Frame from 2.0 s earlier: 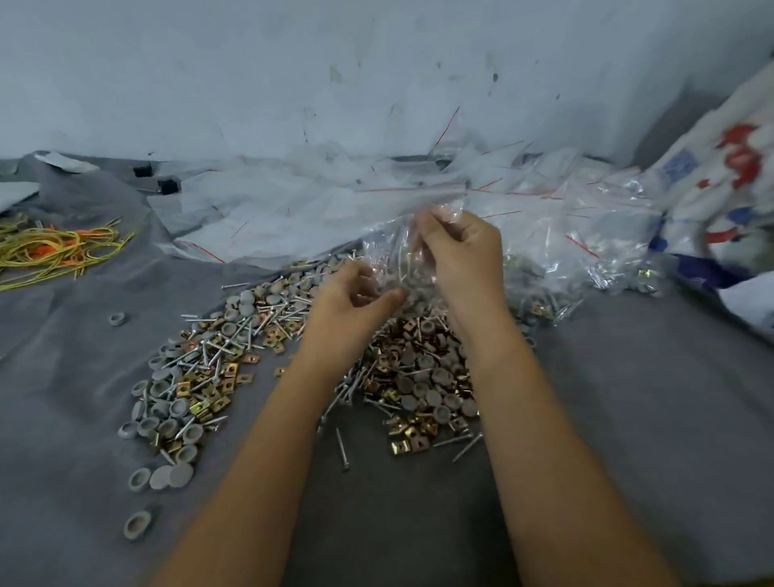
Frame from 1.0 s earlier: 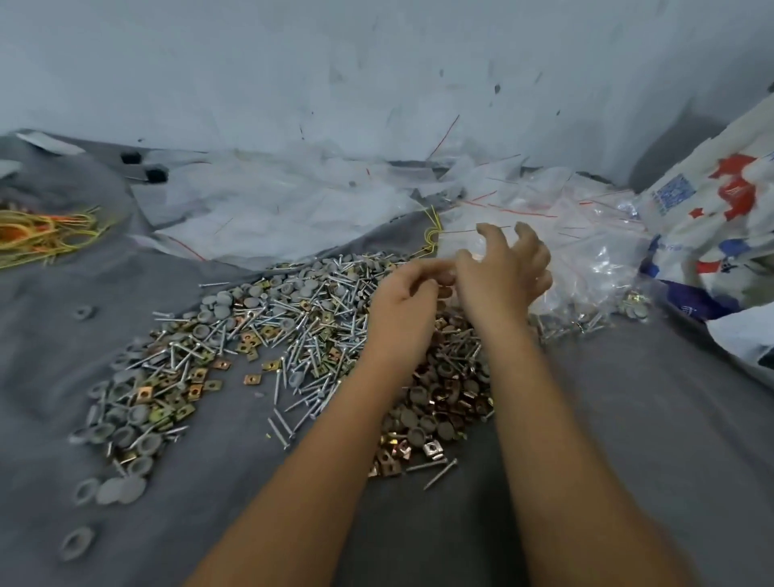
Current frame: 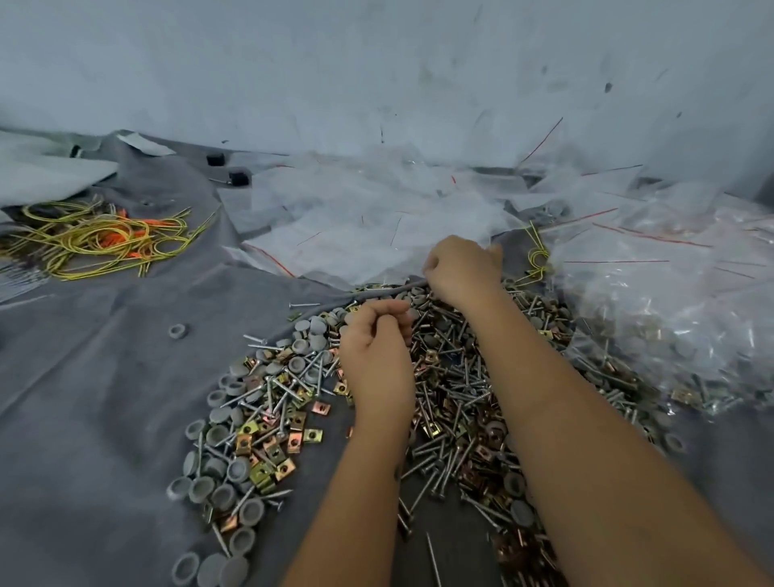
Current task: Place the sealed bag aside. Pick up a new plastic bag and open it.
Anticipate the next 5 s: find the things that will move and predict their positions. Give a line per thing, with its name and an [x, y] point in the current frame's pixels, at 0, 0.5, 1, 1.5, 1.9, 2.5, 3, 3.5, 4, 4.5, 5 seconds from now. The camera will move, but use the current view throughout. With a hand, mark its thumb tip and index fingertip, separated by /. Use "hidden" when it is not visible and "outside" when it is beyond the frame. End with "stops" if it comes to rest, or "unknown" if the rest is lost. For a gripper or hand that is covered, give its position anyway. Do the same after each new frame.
clear zip bag with red stripe: [433, 230] [429, 280] [417, 309] [412, 319] [421, 318] [407, 315] [439, 325] [384, 309] [378, 331] [384, 323] [386, 321]
left hand: [384, 324]/[407, 308] [407, 291]/[410, 279] [354, 305]/[376, 309] [446, 345]/[461, 334] [460, 356]/[453, 361] [453, 365]/[455, 360] [402, 332]/[416, 329] [366, 323]/[378, 303] [400, 353]/[402, 357] [418, 347]/[422, 340] [413, 339]/[425, 345]
right hand: [446, 271]/[436, 285] [493, 275]/[478, 288] [503, 310]/[548, 264] [455, 330]/[437, 332] [453, 332]/[444, 352] [450, 335]/[436, 342] [481, 322]/[471, 322] [461, 353]/[444, 352] [438, 387]/[436, 383] [433, 356]/[416, 343] [426, 355]/[425, 345]

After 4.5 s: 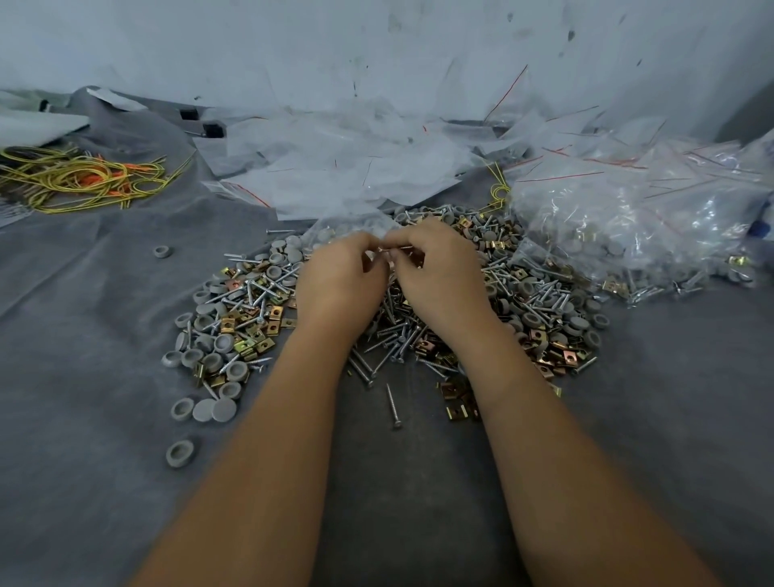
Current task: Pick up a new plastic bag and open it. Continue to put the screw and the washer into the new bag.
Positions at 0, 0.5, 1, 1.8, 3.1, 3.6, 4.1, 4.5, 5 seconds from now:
clear zip bag with red stripe: [351, 229] [351, 223] [328, 208] [348, 234] [343, 228] [342, 231] [349, 233] [346, 231] [342, 232]
left hand: [381, 248]/[386, 245] [377, 240]/[387, 244] [326, 214]/[327, 197] [365, 246]/[373, 248] [349, 242]/[366, 239] [352, 242]/[370, 237] [369, 236]/[377, 245] [354, 235]/[365, 245] [352, 236]/[365, 246]
right hand: [393, 250]/[378, 241] [388, 253]/[388, 245] [421, 218]/[411, 189] [418, 258]/[409, 257] [413, 276]/[406, 262] [426, 236]/[417, 239] [425, 230]/[402, 228] [418, 253]/[399, 254] [383, 290]/[376, 282]

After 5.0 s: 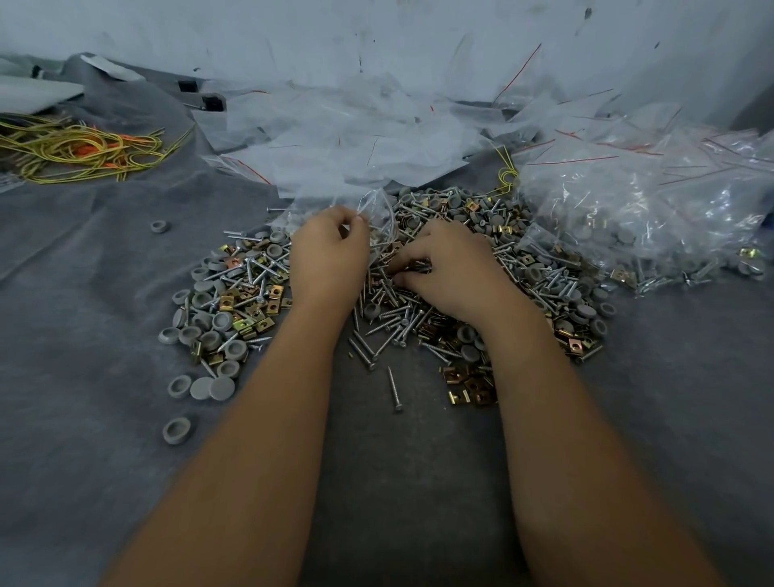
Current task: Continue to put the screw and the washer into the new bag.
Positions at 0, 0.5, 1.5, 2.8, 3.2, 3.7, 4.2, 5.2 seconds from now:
left hand: [356, 215]/[369, 226] [365, 216]/[375, 226] [363, 217]/[373, 231] [358, 217]/[373, 226] [360, 218]/[373, 227] [362, 217]/[373, 231] [371, 216]/[388, 224] [364, 215]/[375, 221]
right hand: [386, 272]/[379, 264] [411, 217]/[409, 224] [416, 258]/[405, 257] [439, 249]/[423, 238] [420, 267]/[407, 250] [426, 231]/[413, 235] [383, 229]/[382, 208] [417, 244]/[403, 244]

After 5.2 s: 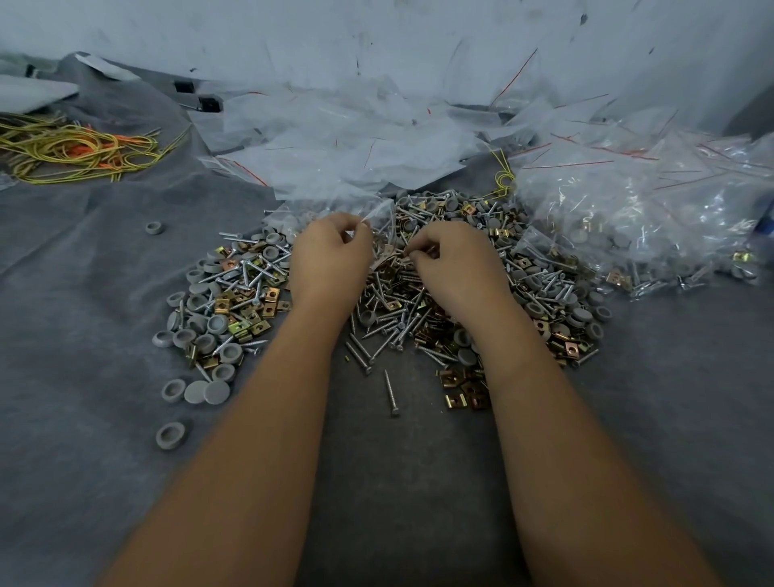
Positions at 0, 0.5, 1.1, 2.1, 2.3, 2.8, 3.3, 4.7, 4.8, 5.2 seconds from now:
clear zip bag with red stripe: [342, 214] [342, 214] [359, 209] [349, 218] [348, 218] [354, 211] [357, 209] [300, 196] [295, 194] [294, 193]
silver screw: hidden hidden hidden [400, 261] [412, 243] [393, 238] hidden hidden hidden hidden
square brass washer: hidden hidden hidden hidden hidden hidden hidden [345, 298] [341, 295] [364, 266]
left hand: [362, 218]/[372, 224] [362, 216]/[370, 221] [379, 228]/[391, 243] [367, 227]/[380, 235] [365, 226]/[378, 234] [376, 224]/[387, 228] [360, 215]/[377, 218] [298, 202]/[308, 180] [289, 202]/[299, 177] [286, 204]/[299, 183]
right hand: [414, 247]/[400, 247] [430, 226]/[412, 216] [399, 244]/[391, 238] [411, 266]/[398, 261] [417, 240]/[401, 237] [397, 240]/[392, 232] [404, 212]/[397, 197] [359, 263]/[354, 258] [333, 289]/[337, 275] [367, 264]/[364, 256]

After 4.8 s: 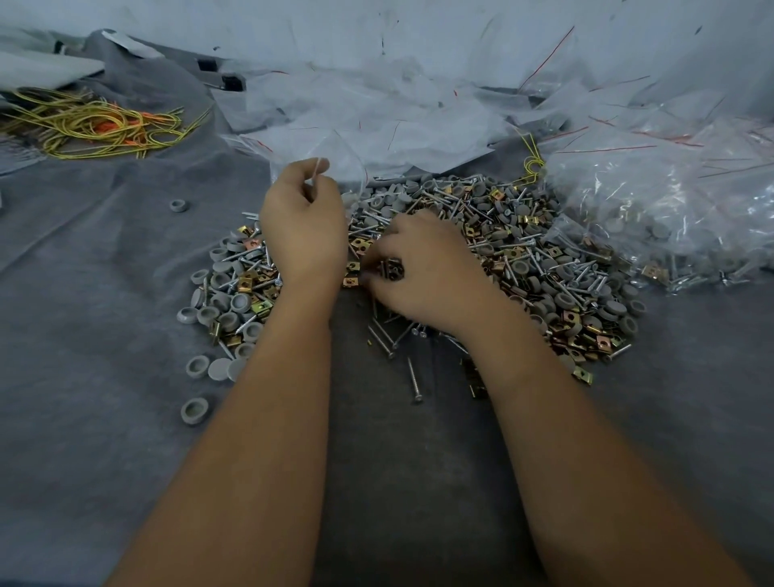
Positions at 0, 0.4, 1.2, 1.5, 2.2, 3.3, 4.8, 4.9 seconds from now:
clear zip bag with red stripe: [321, 173] [319, 172] [328, 178] [357, 192] [315, 171] [368, 201] stops
square brass washer: [364, 278] [388, 249] [377, 222] [398, 211] hidden hidden hidden hidden
square brass washer: [350, 282] [350, 282] hidden hidden [346, 268] [410, 212] hidden hidden
left hand: [314, 181]/[325, 155] [311, 184]/[324, 161] [330, 180]/[343, 171] [379, 195]/[395, 195] [304, 185]/[319, 165] [400, 217]/[414, 220] [393, 200]/[398, 211] [386, 197]/[394, 207]
right hand: [356, 272]/[359, 258] [391, 247]/[388, 239] [387, 223]/[374, 210] [404, 211]/[394, 195] [345, 276]/[339, 246] [425, 206]/[410, 198] [398, 234]/[388, 228] [412, 213]/[403, 205]

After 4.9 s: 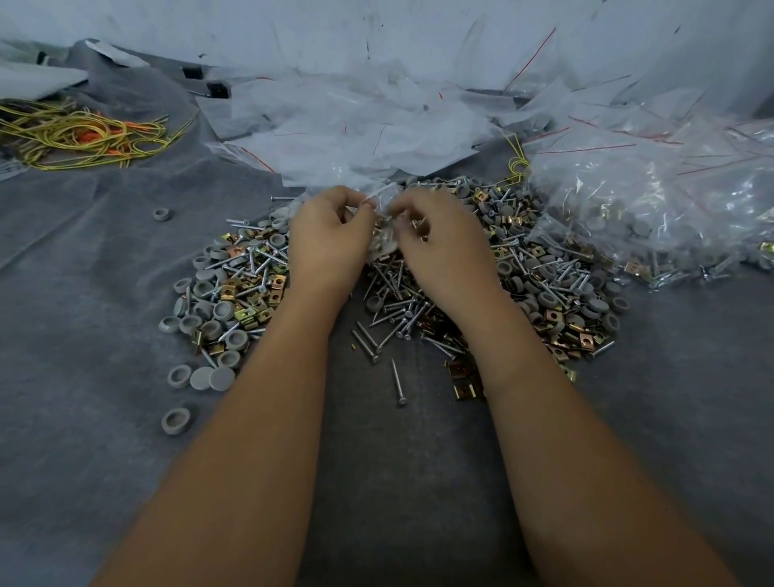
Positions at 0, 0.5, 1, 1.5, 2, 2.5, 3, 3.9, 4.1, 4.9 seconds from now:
clear zip bag with red stripe: [353, 202] [361, 209] stops
left hand: [369, 201]/[376, 211] [373, 201]/[378, 214] [377, 204]/[382, 218] [383, 201]/[391, 211] [373, 199]/[384, 212] [375, 199]/[383, 214] [382, 201]/[390, 217] [382, 198]/[389, 209] [376, 210]/[382, 186] [369, 205]/[382, 191]
right hand: [395, 217]/[385, 209] [495, 227]/[508, 216] [499, 215]/[477, 201] [410, 224]/[401, 201] [447, 195]/[430, 189] [483, 239]/[491, 232] [484, 217]/[474, 225] [434, 212]/[428, 192] [447, 205]/[444, 189] [455, 226]/[459, 225]

